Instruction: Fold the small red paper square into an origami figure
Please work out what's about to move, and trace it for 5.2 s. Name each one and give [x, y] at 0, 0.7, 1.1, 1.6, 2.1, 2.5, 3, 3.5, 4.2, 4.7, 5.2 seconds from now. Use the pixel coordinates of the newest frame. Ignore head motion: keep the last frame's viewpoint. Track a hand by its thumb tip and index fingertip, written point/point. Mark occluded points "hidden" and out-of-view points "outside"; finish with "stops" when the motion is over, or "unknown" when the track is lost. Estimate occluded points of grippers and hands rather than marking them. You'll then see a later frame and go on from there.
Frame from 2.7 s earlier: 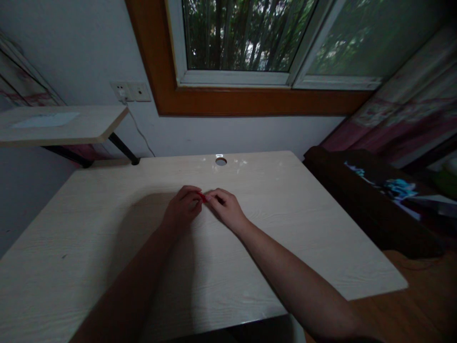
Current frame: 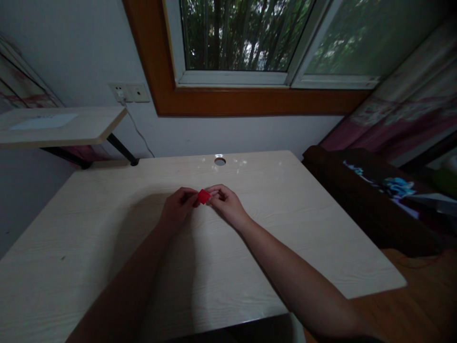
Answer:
left hand: [197, 196]/[197, 195] [198, 197]/[198, 196] [205, 206]/[204, 196] [202, 204]/[204, 195] stops
right hand: [209, 199]/[207, 193] [205, 200]/[206, 200] [206, 200]/[207, 200] [205, 200]/[206, 203] [205, 203]/[204, 205] [204, 204]/[204, 204] [208, 202]/[208, 190] [210, 200]/[206, 197] stops

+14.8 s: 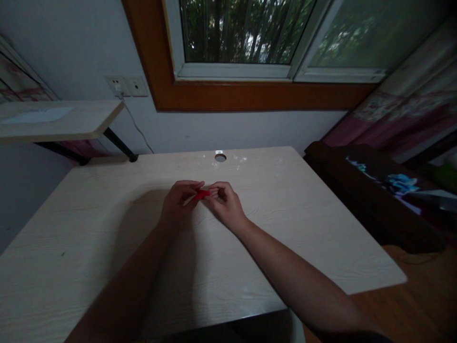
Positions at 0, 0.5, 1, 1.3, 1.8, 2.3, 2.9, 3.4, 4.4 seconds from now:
right hand: [207, 197]/[211, 188] [206, 200]/[201, 195] [208, 200]/[202, 199] [209, 200]/[203, 201] [211, 201]/[204, 200] [213, 199]/[207, 198] [209, 201]/[204, 198] stops

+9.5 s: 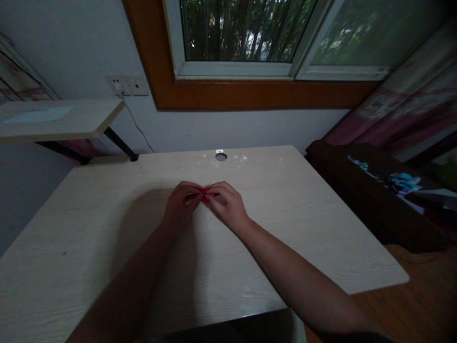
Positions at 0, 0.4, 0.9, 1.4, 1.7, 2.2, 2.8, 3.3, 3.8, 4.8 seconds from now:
right hand: [208, 197]/[204, 194] [209, 194]/[208, 192] [210, 193]/[209, 188] [212, 191]/[213, 186] [211, 193]/[211, 188] [217, 187]/[213, 184] [208, 198]/[208, 194] [209, 196]/[206, 197] [213, 191]/[212, 182] [213, 195]/[209, 193]

